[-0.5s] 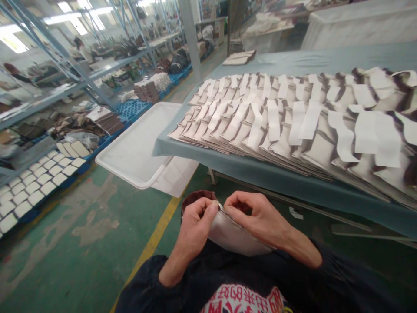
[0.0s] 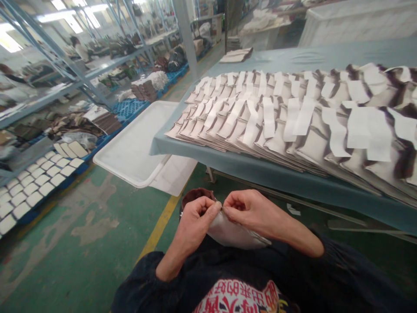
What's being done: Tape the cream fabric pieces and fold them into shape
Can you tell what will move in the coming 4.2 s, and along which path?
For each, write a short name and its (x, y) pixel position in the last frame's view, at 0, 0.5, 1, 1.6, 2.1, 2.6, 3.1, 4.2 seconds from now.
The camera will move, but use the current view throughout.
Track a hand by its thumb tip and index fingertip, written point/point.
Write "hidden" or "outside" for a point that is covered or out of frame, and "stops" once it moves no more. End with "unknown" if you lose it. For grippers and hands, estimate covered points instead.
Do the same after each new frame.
cream fabric piece with brown lining: (227, 230) (228, 232) (224, 235) (222, 239) (214, 232) (214, 234) stops
left hand: (222, 204)/(218, 215) (222, 208)/(216, 221) (217, 215)/(214, 223) (213, 221)/(207, 224) (207, 212)/(203, 220) (208, 213)/(202, 224) (209, 220)/(209, 223) (211, 216)/(209, 222)
right hand: (225, 210)/(228, 217) (228, 215)/(229, 218) (221, 214)/(225, 220) (223, 215)/(222, 219) (215, 220)/(217, 221) (214, 220)/(214, 219) (215, 222)/(215, 225) (218, 216)/(219, 220)

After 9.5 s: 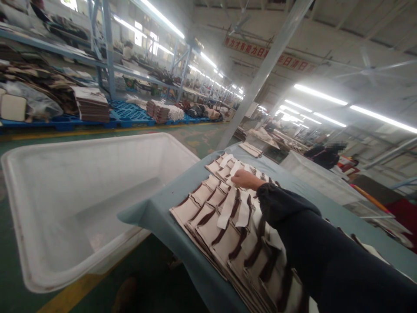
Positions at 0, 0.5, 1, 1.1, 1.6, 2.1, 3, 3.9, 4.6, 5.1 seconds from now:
white tape strip: (235, 170) (260, 206) hidden hidden hidden hidden hidden hidden hidden hidden
right hand: (228, 179)/(231, 179) (267, 199)/(263, 208) unknown

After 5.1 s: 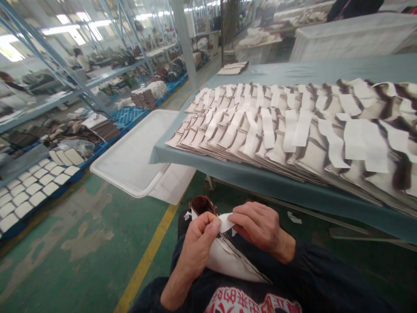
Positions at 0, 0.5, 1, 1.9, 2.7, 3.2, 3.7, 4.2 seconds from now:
cream fabric piece with brown lining: (223, 255) (220, 253) (222, 256) hidden (203, 237) (201, 242) (204, 242) (204, 245)
white tape strip: (226, 223) (227, 213) (222, 222) (211, 217) (214, 219) (216, 226) (218, 226) (221, 229)
left hand: (221, 219)/(214, 234) (209, 215)/(214, 226) (221, 224)/(220, 223) unknown
right hand: (233, 222)/(230, 221) (230, 212)/(232, 218) (219, 223)/(226, 228) (217, 218)/(225, 221) (235, 228)/(234, 227) (241, 236)/(250, 242) (242, 235)/(252, 242) (245, 235)/(253, 242)

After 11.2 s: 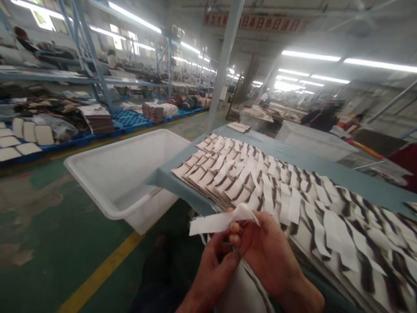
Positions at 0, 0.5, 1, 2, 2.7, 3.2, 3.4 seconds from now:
cream fabric piece with brown lining: (242, 289) outside outside outside outside outside outside
white tape strip: (222, 221) (233, 288) (228, 303) (231, 289) (228, 283) (221, 300) (222, 301)
left hand: (241, 251)/(240, 237) (228, 290)/(231, 282) outside outside (226, 306)/outside (221, 296)/(223, 285) (220, 296)/(221, 289)

